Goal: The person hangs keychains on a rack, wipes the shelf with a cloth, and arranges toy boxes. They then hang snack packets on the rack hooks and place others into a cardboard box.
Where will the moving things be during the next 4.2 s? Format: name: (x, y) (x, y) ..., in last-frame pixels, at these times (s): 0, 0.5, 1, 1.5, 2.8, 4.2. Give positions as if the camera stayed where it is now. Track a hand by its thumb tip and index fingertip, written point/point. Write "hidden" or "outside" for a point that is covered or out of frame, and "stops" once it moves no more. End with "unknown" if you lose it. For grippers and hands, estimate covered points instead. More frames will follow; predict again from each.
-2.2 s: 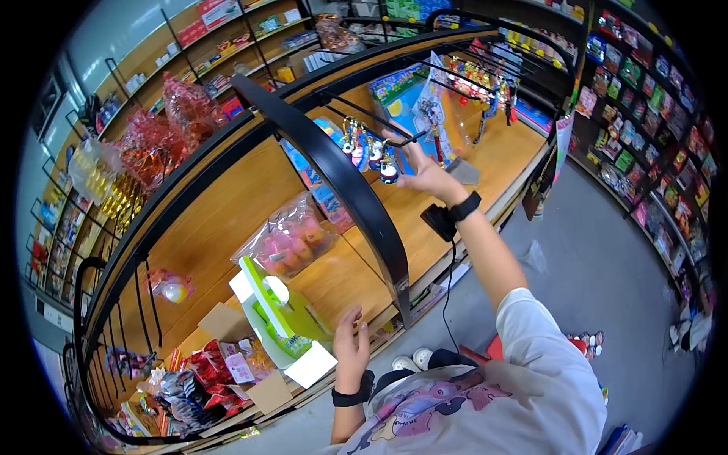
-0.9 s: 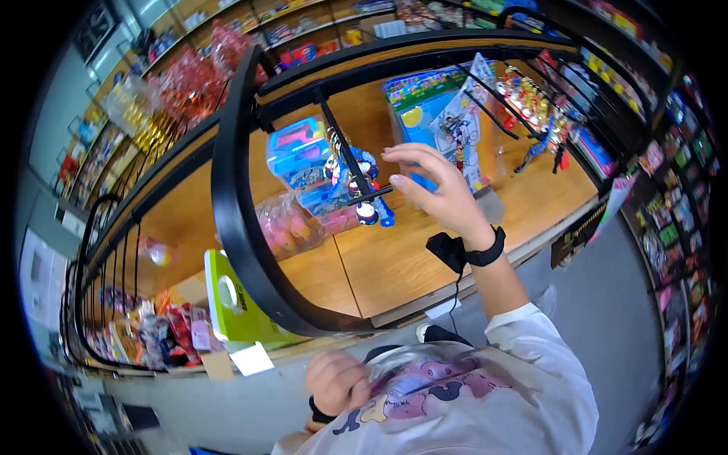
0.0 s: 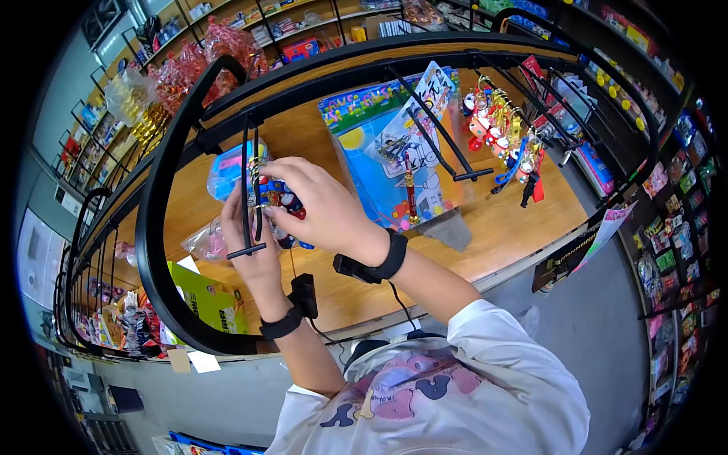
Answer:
navy cat keychains with blue straps: (290, 234) (282, 234) (284, 236) (283, 239) (450, 233) (423, 162)
left hand: (262, 213)/(244, 190) (259, 214)/(248, 189) (259, 207)/(249, 186) (254, 211)/(250, 203) (438, 202)/(429, 197) (409, 133)/(402, 126)
right hand: (275, 206)/(268, 174) (271, 210)/(259, 187) (268, 209)/(266, 184) (272, 212)/(272, 198) (450, 201)/(457, 184) (441, 146)/(426, 123)

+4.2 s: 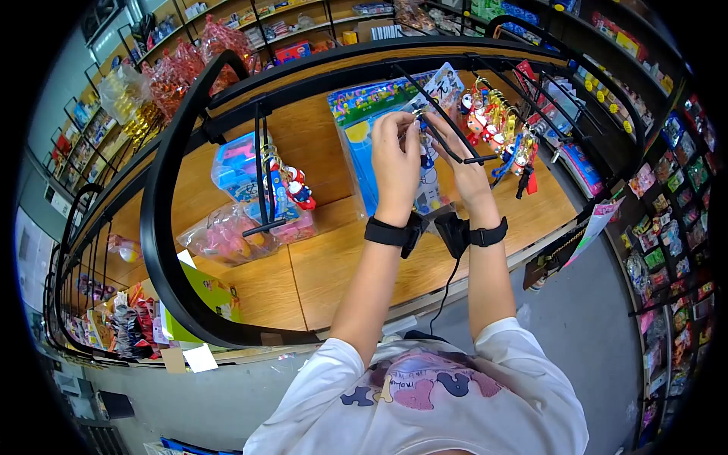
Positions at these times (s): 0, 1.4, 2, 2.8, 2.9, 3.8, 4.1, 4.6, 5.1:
navy cat keychain with light blue strap: (292, 189) (292, 201) (292, 225) (289, 258) (290, 262) (399, 260) (466, 213) (457, 193) (459, 192)
red cat keychain bunch: (296, 182) (295, 191) (299, 230) (304, 259) (305, 264) (404, 265) (449, 227) (441, 210) (445, 199)
left hand: (416, 126)/(409, 119) (259, 169)/(261, 164) (259, 193)/(258, 187) (252, 228)/(249, 217) (253, 233)/(249, 220) (387, 225)/(387, 216) (454, 173)/(451, 165) (445, 152)/(441, 148) (431, 163)/(433, 148)
right hand: (446, 138)/(432, 118) (276, 168)/(276, 157) (278, 192)/(279, 185) (276, 226)/(273, 212) (277, 229)/(275, 215) (407, 231)/(408, 219) (471, 182)/(475, 171) (458, 160)/(458, 156) (462, 164)/(460, 148)

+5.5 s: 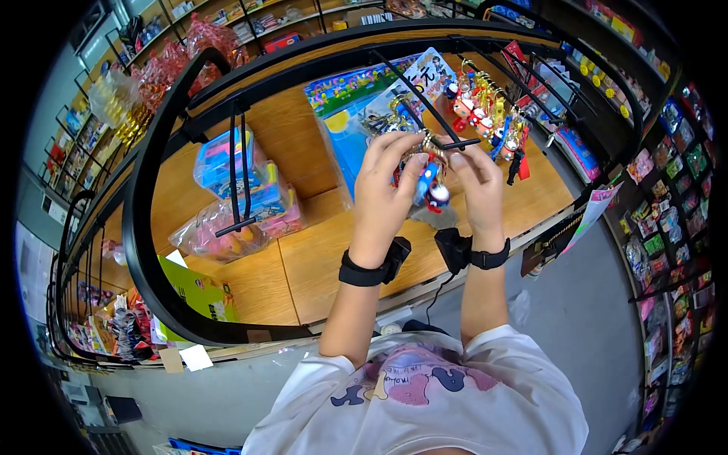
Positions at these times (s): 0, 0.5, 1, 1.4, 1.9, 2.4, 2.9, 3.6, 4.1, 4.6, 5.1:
navy cat keychain with light blue strap: (433, 190) (415, 254) (422, 266) (429, 257) (415, 278) (464, 209) (428, 179) stops
red cat keychain bunch: (419, 182) (425, 175) (425, 175) (425, 175) (425, 175) (430, 175) (412, 167) (404, 158) (412, 168) stops
left hand: (420, 157)/(417, 139) (397, 204)/(394, 190) (410, 268)/(410, 254) (408, 262)/(402, 235) (414, 263)/(412, 257) (422, 159)/(418, 142) (411, 130)/(405, 116) (397, 115)/(397, 110) (387, 99)/(387, 99) (388, 98)/(383, 95) (415, 133)/(411, 123)
right hand: (447, 159)/(445, 145) (471, 185)/(470, 181) (423, 268)/(430, 257) (434, 247)/(432, 258) (426, 263)/(424, 261) (469, 175)/(467, 172) (438, 144)/(438, 141) (438, 144)/(435, 133) (450, 147)/(446, 132) (421, 160)/(442, 138) (417, 156)/(443, 133)

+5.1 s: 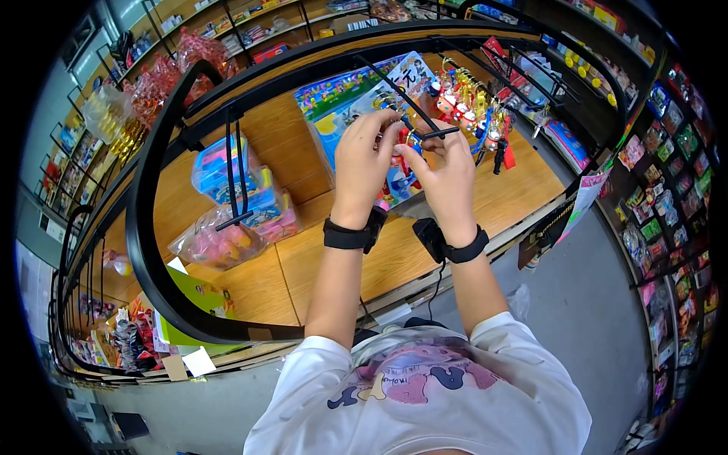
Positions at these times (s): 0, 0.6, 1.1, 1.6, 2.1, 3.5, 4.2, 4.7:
grey cloth: (415, 209) (415, 209) (415, 209) (415, 209) (415, 209) (415, 209) (407, 206) (372, 250)
left hand: (399, 128)/(394, 119) (395, 131)/(393, 124) (392, 125)/(385, 118) (379, 118)/(375, 113) (371, 114)/(368, 110) (377, 262)/(373, 249) (368, 325)/(364, 311) (335, 363)/(333, 352)
right hand: (402, 149)/(425, 126) (399, 157)/(424, 121) (466, 134)/(419, 109) (413, 110)/(406, 100) (407, 106)/(401, 99) (447, 235)/(449, 224) (412, 209)/(421, 191) (404, 266)/(406, 249)

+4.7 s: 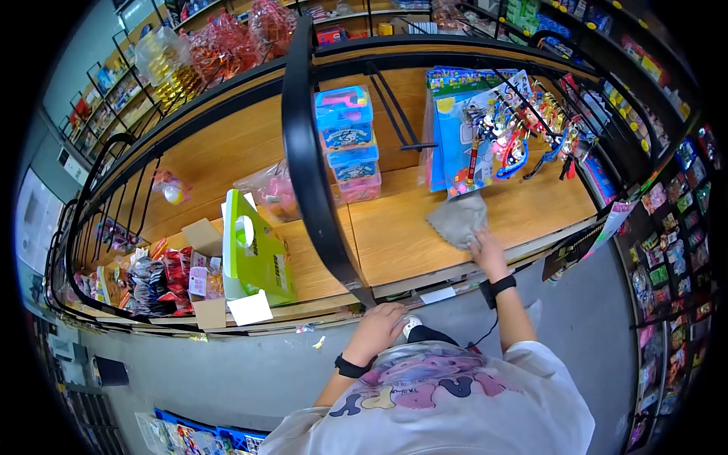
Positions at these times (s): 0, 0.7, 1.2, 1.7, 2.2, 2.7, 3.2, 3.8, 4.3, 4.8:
grey cloth: (458, 221) (419, 233) (433, 224) stops
blue toy box with handle: (344, 116) (344, 116) (344, 116) (345, 114) (344, 119) (348, 115) (351, 124) (392, 193) (407, 186) (404, 173)
left hand: (406, 323)/(405, 312) (375, 350)/(382, 341) (295, 150)/(296, 141) (323, 104)/(319, 94) (327, 107)/(329, 95) (333, 106)/(331, 98) (335, 110)/(335, 99) (369, 163)/(369, 148) (391, 149)/(389, 138) (385, 130)/(384, 123)
right hand: (470, 245)/(474, 231) (446, 254)/(441, 235) (386, 134)/(393, 107) (354, 121)/(364, 84) (349, 131)/(362, 80) (352, 131)/(366, 88) (360, 140)/(368, 88) (406, 204)/(410, 148) (420, 193)/(429, 137) (416, 171)/(424, 128)

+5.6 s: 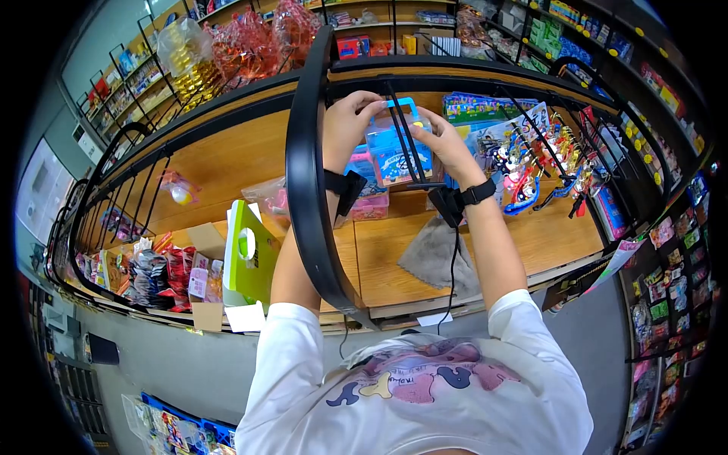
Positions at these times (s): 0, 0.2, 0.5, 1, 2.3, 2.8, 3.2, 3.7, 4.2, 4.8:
blue toy box with handle: (399, 149) (401, 153) (402, 155) (407, 156) (400, 149) (388, 139) (388, 139) (395, 134) (390, 137) (401, 145)
blue toy box with handle: (361, 169) (361, 169) (362, 170) (367, 170) (379, 224) (359, 233) (338, 227) (282, 238) (255, 260) (346, 369)
left hand: (380, 104)/(381, 102) (365, 109)/(366, 106) (366, 180)/(355, 145) (361, 188)/(355, 143) (368, 248)/(375, 195) (358, 264)/(350, 204) (331, 250)/(308, 211) (301, 256)/(255, 225) (268, 280)/(208, 250) (365, 433)/(306, 329)
right hand: (409, 131)/(413, 112) (410, 137)/(417, 116) (412, 138)/(419, 114) (417, 138)/(419, 116) (411, 131)/(408, 113) (399, 134)/(411, 104) (398, 132)/(413, 106) (405, 129)/(423, 106) (402, 128)/(417, 106) (490, 280)/(475, 217)

